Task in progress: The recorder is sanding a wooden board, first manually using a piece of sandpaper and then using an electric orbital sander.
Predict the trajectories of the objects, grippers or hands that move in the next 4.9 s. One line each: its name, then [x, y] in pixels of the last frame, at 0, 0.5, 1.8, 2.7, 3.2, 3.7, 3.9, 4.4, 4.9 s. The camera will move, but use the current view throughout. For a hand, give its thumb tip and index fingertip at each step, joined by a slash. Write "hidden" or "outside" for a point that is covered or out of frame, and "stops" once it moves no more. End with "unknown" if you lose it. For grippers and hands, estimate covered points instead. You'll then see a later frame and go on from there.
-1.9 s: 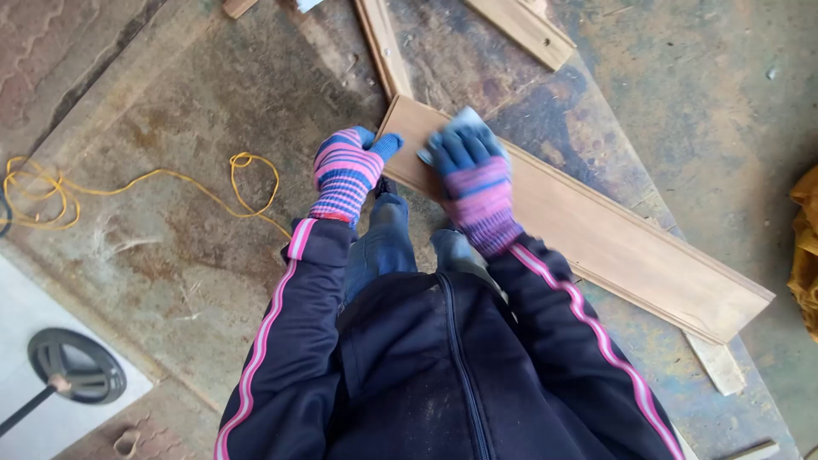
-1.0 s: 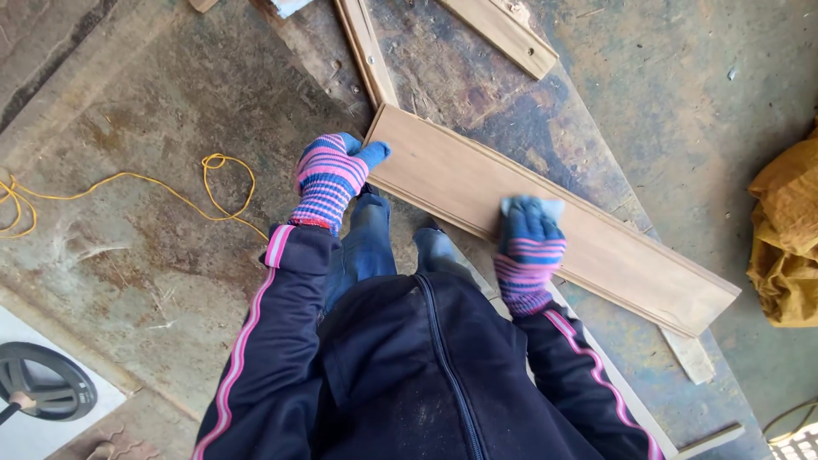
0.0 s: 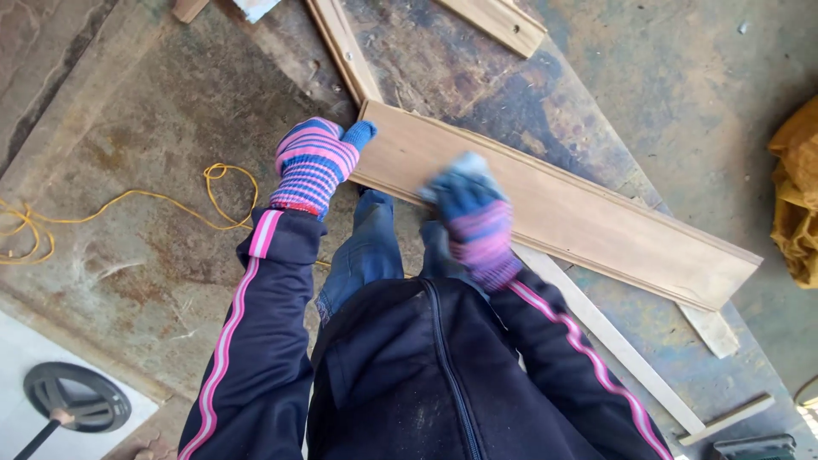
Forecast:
long grooved wooden board: [550, 210] [557, 210] [520, 203] [514, 199] [581, 223] [585, 226] [582, 228] [602, 229] [575, 221]
folded blue-grey sandpaper: [460, 174] [400, 140] [453, 174] [450, 132] [655, 224] [752, 274] [636, 208] [756, 268] [615, 209]
left hand: [369, 125]/[335, 146] [371, 123]/[336, 140] [339, 112]/[295, 134] [338, 106]/[299, 118] [509, 140]/[491, 80] [516, 142]/[500, 82] [515, 141]/[500, 86] [519, 141]/[494, 78] [392, 159]/[376, 154]
right hand: [444, 210]/[437, 187] [378, 184]/[371, 157] [445, 196]/[448, 189] [422, 139]/[429, 130] [613, 230]/[665, 218] [725, 267]/[737, 264] [607, 226]/[625, 205] [735, 257]/[741, 253] [578, 221]/[590, 210]

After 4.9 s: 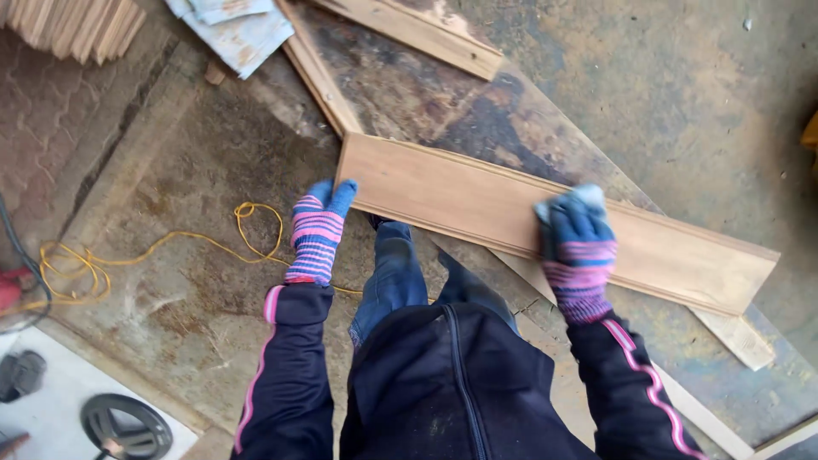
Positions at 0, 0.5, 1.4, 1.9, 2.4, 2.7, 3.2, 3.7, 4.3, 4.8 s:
long grooved wooden board: [550, 222] [556, 225] [538, 222] [557, 228] [558, 229] [556, 224] [534, 223] [570, 245] [590, 237] [578, 232]
folded blue-grey sandpaper: [575, 204] [401, 144] [655, 246] [402, 179] [515, 221] [469, 217] [441, 200] [594, 263] [623, 267] [715, 275]
left hand: [353, 186]/[344, 184] [362, 194]/[362, 201] [346, 187]/[346, 189] [358, 193]/[360, 198] [357, 196]/[357, 198] [350, 196]/[345, 201] [331, 188]/[324, 193] [438, 202]/[415, 151] [525, 210]/[533, 158] [517, 203]/[527, 153]
right hand: [541, 221]/[549, 209] [386, 186]/[373, 155] [635, 242]/[629, 241] [374, 215]/[374, 187] [484, 243]/[484, 215] [451, 248]/[443, 228] [430, 219]/[438, 207] [557, 276]/[572, 261] [600, 283]/[620, 267] [678, 268]/[699, 259]

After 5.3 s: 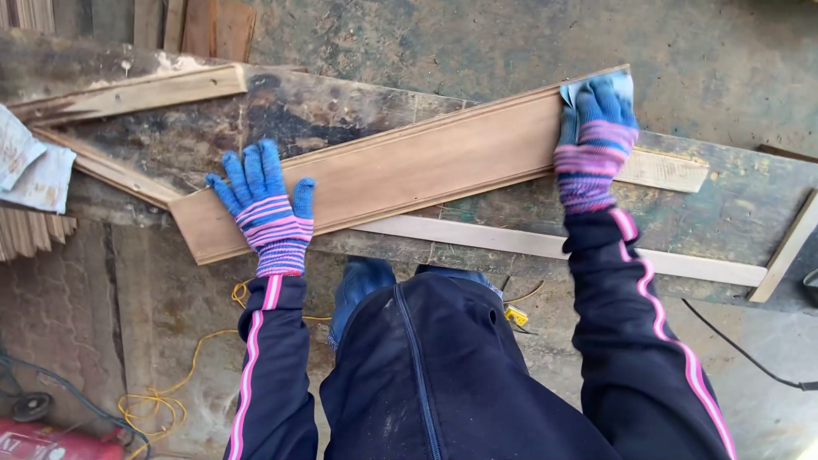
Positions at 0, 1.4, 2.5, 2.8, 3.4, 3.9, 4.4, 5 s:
long grooved wooden board: [412, 165] [366, 200] [391, 195] [395, 191] [394, 192] [396, 190] [362, 205] [382, 208]
folded blue-grey sandpaper: [598, 88] [360, 223] [461, 207] [518, 183] [562, 177] [542, 183] [496, 168] [476, 177]
left hand: [312, 179]/[265, 144] [207, 180]/[210, 175] [278, 201]/[238, 184] [276, 201]/[240, 185] [277, 203]/[242, 186] [273, 204]/[240, 188] [272, 202]/[224, 186] [244, 247]/[255, 250]
right hand: [554, 118]/[562, 104] [347, 253]/[338, 243] [437, 231]/[438, 221] [488, 212]/[485, 205] [530, 196]/[528, 192] [515, 213]/[514, 196] [464, 188]/[462, 183] [442, 182]/[449, 170]

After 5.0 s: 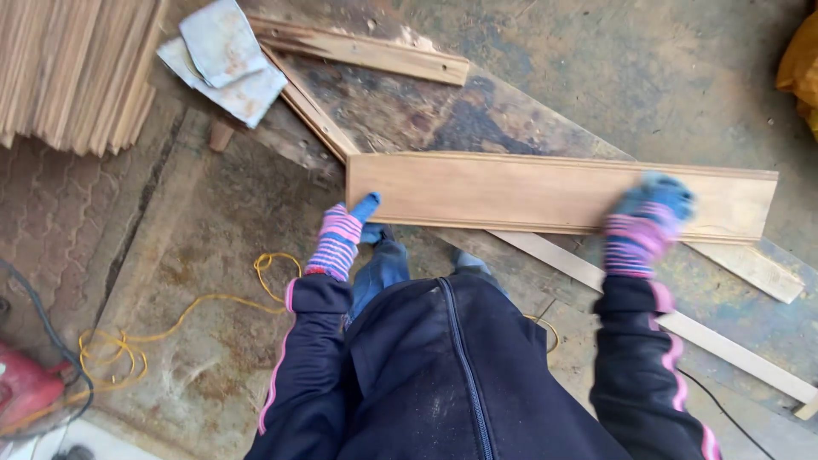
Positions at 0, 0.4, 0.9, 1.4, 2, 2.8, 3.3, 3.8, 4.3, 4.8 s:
long grooved wooden board: [557, 195] [529, 183] [540, 195] [546, 202] [569, 192] [569, 192] [569, 192] [569, 192] [569, 192] [533, 178]
folded blue-grey sandpaper: [662, 192] [474, 165] [444, 192] [600, 180] [574, 181] [499, 245] [497, 246] [513, 233] [532, 228] [484, 173]
left hand: [374, 196]/[365, 206] [348, 207]/[354, 213] [352, 218]/[341, 226] [355, 218]/[354, 214] [412, 227]/[372, 181] [488, 240]/[486, 224] [474, 241]/[472, 234] [489, 279]/[514, 260] [465, 271]/[458, 245] [359, 175]/[310, 163]
right hand: [620, 189]/[632, 181] [447, 196]/[458, 167] [395, 216]/[413, 181] [557, 206]/[596, 179] [567, 219]/[577, 184] [522, 261]/[509, 250] [539, 257]/[532, 209] [521, 287]/[499, 251] [562, 238]/[533, 217] [468, 194]/[474, 157]

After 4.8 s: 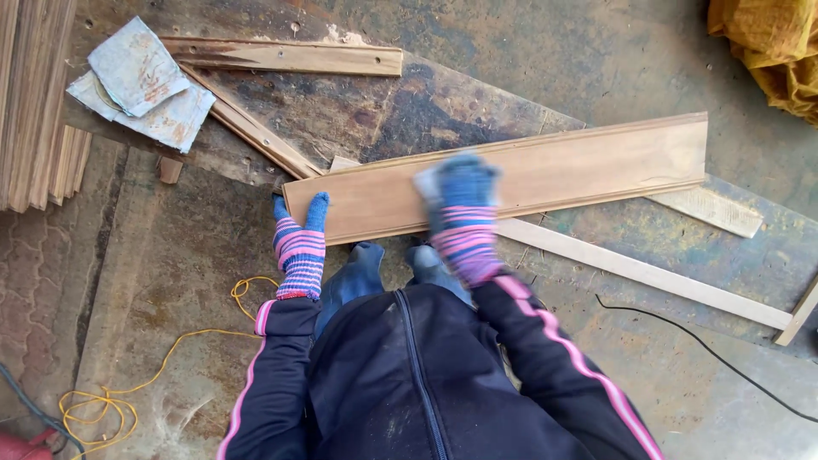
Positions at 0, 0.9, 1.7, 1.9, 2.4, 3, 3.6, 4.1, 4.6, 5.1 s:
long grooved wooden board: [498, 176] [512, 166] [512, 181] [507, 184] [516, 185] [517, 189] [488, 206] stops
folded blue-grey sandpaper: [450, 179] [427, 184] [500, 183] [470, 192] [524, 200] [410, 217] [424, 249] [390, 197] [419, 244] [444, 238]
left hand: [327, 197]/[277, 192] [321, 197]/[285, 195] [318, 208]/[328, 230] [317, 210]/[330, 234] [323, 212]/[333, 233] [323, 205]/[330, 222] [404, 289]/[417, 186] [387, 216]/[397, 176] [411, 256]/[426, 201] [408, 236]/[389, 164]
right hand: [438, 202]/[438, 164] [430, 223]/[427, 180] [512, 215]/[497, 183] [479, 230]/[460, 193] [520, 237]/[509, 201] [427, 258]/[411, 224] [445, 287]/[439, 245] [465, 282]/[468, 226] [448, 247]/[430, 240] [468, 237]/[458, 226]

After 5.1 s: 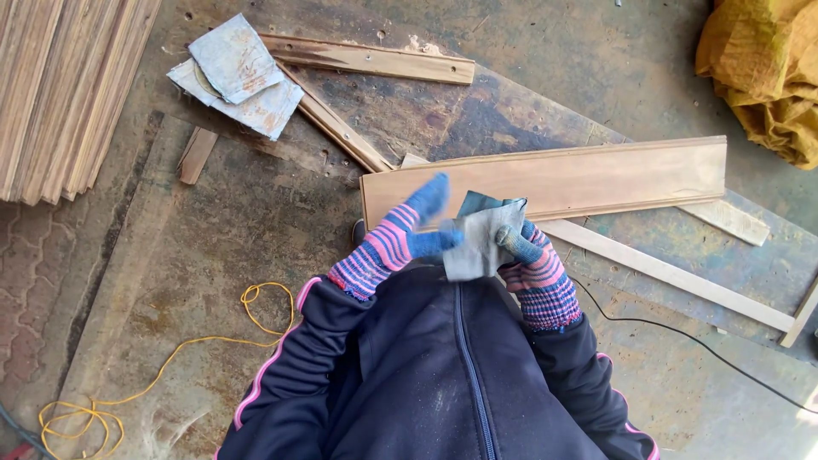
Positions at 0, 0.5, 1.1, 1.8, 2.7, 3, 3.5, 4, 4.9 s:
long grooved wooden board: [544, 183] [544, 183] [544, 183] [548, 194] [542, 178] [544, 181] [496, 228] [558, 316] [604, 352]
folded blue-grey sandpaper: [483, 238] [492, 235] [508, 247] [455, 214] [454, 214] [531, 169] [468, 190] [549, 204] [484, 291]
left hand: [454, 234]/[435, 170] [470, 232]/[474, 214] [485, 235]/[484, 221] [381, 235]/[377, 243] [375, 231]/[374, 233] [376, 233]/[372, 230] unknown
right hand: [508, 235]/[495, 226] [515, 234]/[503, 234] [549, 266]/[491, 201] [456, 245]/[446, 220] [453, 240]/[442, 221] [506, 187]/[497, 167] [460, 230]/[447, 201] [543, 239]/[535, 211] [485, 317]/[464, 304]

